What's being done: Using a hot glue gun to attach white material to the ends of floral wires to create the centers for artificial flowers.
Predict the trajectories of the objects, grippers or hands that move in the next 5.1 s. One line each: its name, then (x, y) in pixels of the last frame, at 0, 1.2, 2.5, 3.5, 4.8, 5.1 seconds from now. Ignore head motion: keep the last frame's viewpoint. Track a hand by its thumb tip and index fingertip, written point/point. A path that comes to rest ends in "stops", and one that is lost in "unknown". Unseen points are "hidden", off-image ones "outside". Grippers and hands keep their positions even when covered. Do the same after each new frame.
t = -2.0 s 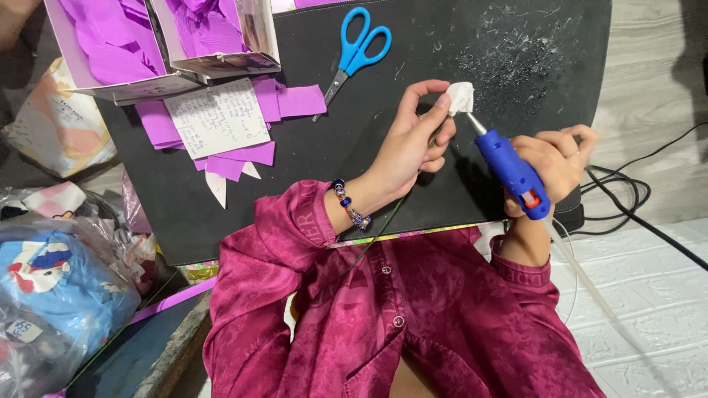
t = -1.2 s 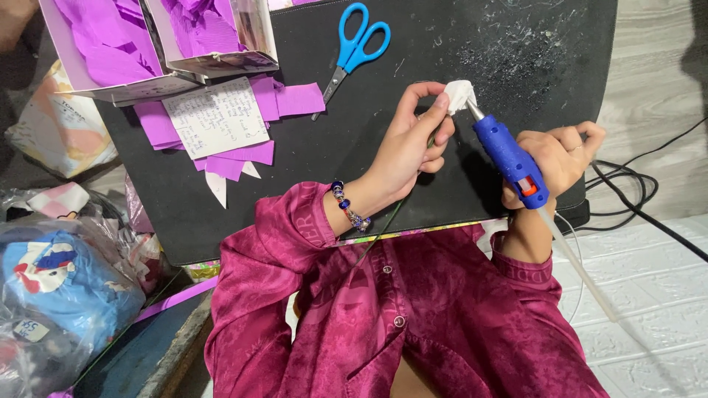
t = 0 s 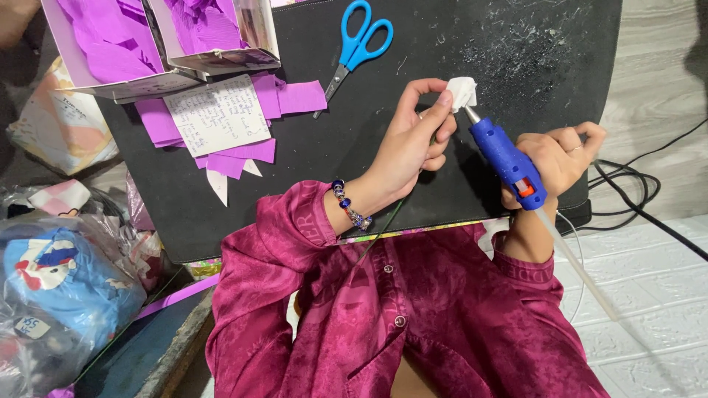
blue hot glue gun: (507, 163) (512, 159) (531, 96) stops
green floral wire with white bud: (461, 93) (459, 91) (420, 163) (414, 162) (436, 205) (432, 198)
left hand: (449, 95)/(450, 95) (450, 97)/(448, 94) (402, 162)/(415, 142) (405, 166)/(420, 149) (424, 200)/(435, 187) (417, 198)/(420, 185)
right hand: (511, 192)/(519, 153) (514, 193)/(526, 151) (434, 189)/(436, 150) (432, 254)/(427, 158) (431, 222)/(434, 196) (424, 209)/(422, 192)

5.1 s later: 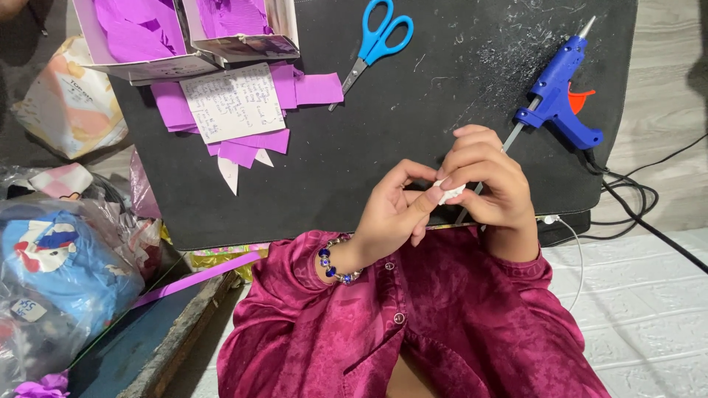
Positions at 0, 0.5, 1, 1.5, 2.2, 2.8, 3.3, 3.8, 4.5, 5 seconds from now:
green floral wire with white bud: (449, 191) (449, 191) (435, 151) (451, 182) (441, 188) (429, 183) (431, 187) (440, 190) (410, 173) (411, 183)
left hand: (433, 192)/(436, 179) (444, 200)/(441, 188) (430, 166)/(422, 153) (433, 189)/(433, 180) (420, 201)/(424, 186) (422, 176)/(426, 180) (424, 190)/(429, 178) (410, 189)/(399, 149) (405, 184)/(432, 167) (404, 198)/(433, 180)
right hand: (442, 201)/(440, 184) (449, 201)/(440, 186) (495, 144)/(490, 128) (452, 198)/(429, 176) (428, 206)/(418, 196) (429, 218)/(409, 168) (422, 212)/(405, 186) (429, 206)/(417, 205) (402, 199)/(387, 215) (404, 198)/(407, 212)

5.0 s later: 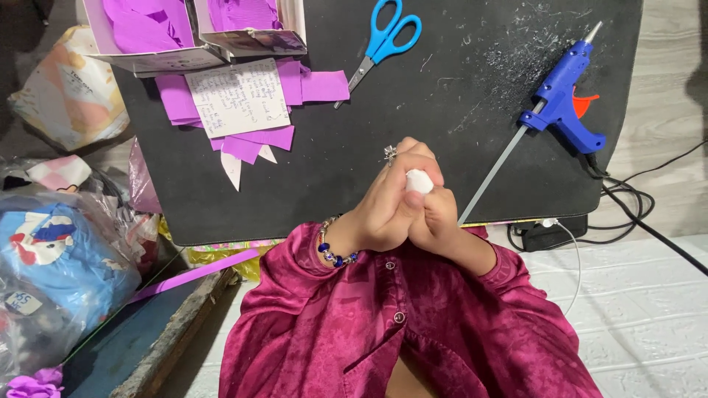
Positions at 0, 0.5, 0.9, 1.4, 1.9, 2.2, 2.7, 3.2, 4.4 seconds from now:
green floral wire with white bud: (418, 181) (414, 191) (411, 190) (432, 183) (445, 184) (444, 181) (459, 169) (453, 147) (455, 148)
left hand: (414, 195)/(442, 178) (428, 214)/(425, 188) (437, 191)/(421, 189) (442, 199)/(442, 178) (440, 197)/(449, 188) (431, 189)/(453, 194) (406, 138)/(433, 138) (434, 169)/(422, 138) (449, 164)/(462, 126)
right hand: (410, 196)/(411, 211) (403, 208)/(407, 219) (406, 200)/(411, 217) (417, 196)/(414, 214) (415, 196)/(415, 214) (422, 207)/(424, 225) (437, 187)/(441, 212) (416, 177)/(408, 178) (583, 123)/(596, 97)

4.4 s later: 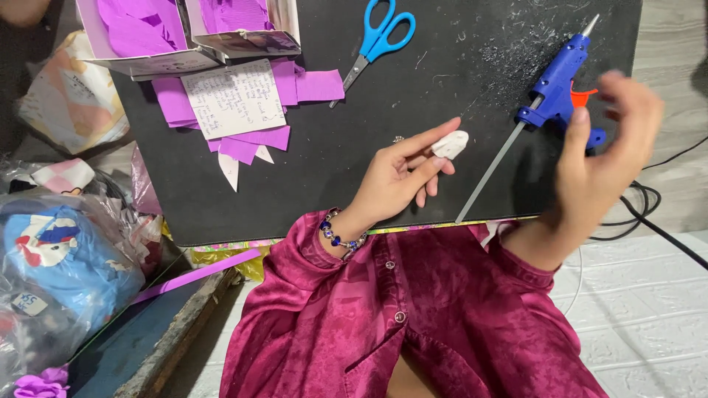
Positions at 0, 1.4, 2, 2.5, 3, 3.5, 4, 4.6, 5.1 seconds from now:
blue hot glue gun: (558, 88) (532, 185) (536, 184) (535, 188) (541, 191) (560, 105) (549, 104) stops
green floral wire with white bud: (449, 145) (470, 123) (471, 127) (469, 125) (466, 124) (449, 127) (455, 148) (466, 173) (464, 188)
left hand: (443, 161)/(455, 122) (457, 142)/(455, 129) (456, 147)/(452, 132) (453, 146)/(449, 132) (451, 146)/(444, 129) (437, 146)/(442, 119) (439, 162)/(446, 145) (445, 186)/(453, 177) (457, 205)/(453, 187)
right hand: (576, 117)/(589, 91) (521, 189)/(525, 164) (521, 185)/(532, 169) (524, 184)/(532, 175) (531, 193)/(536, 173) (558, 134)/(584, 102) (490, 164)/(492, 124) (466, 186)/(458, 153) (457, 207)/(450, 180)

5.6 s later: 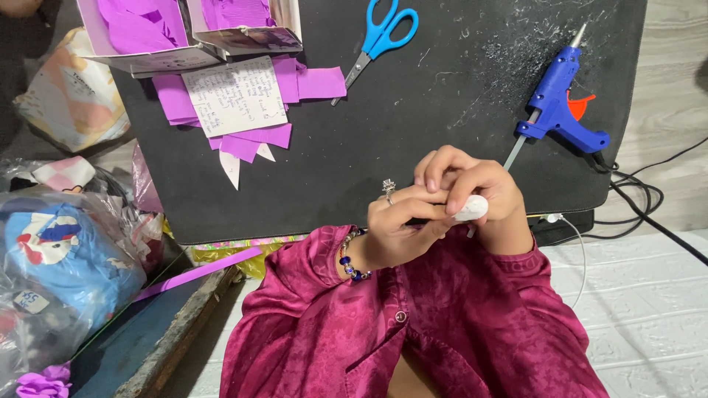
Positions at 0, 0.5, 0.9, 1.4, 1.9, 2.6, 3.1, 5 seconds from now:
green floral wire with white bud: (471, 208) (478, 211) (471, 198) (461, 131) (436, 149) (428, 190) (432, 202) (457, 42)
left hand: (462, 210)/(459, 208) (461, 223)/(456, 212) (452, 208)/(441, 192) (411, 131)/(423, 104) (434, 167)/(454, 142) (435, 172)/(474, 184) (441, 233)/(462, 162) unknown
right hand: (483, 225)/(450, 213) (479, 235)/(461, 218) (464, 220)/(452, 204) (459, 147)/(447, 143) (428, 167)/(412, 153) (423, 202)/(413, 174) (433, 223)/(417, 203) (523, 149)/(489, 120)

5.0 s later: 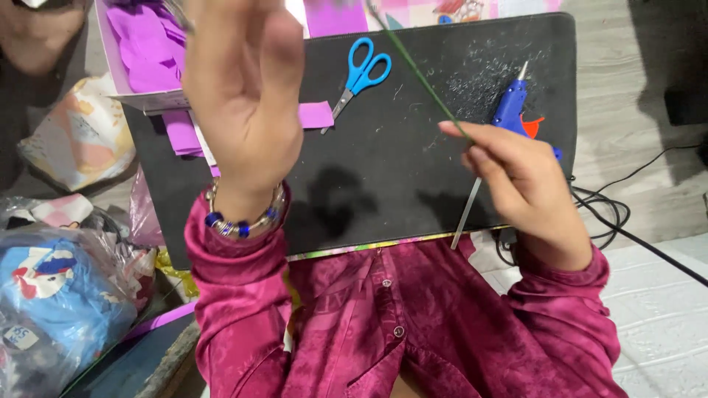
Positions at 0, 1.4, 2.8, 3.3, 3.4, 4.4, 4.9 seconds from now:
blue hot glue gun: (511, 108) (510, 123) (495, 172) stops
green floral wire with white bud: (418, 73) (405, 152) (414, 157) stops
right hand: (476, 151)/(449, 131) (524, 163)/(529, 122) (485, 184)/(480, 173) (482, 179)/(481, 169) (482, 179)/(482, 169) (487, 178)/(491, 176) (482, 172)/(493, 182)

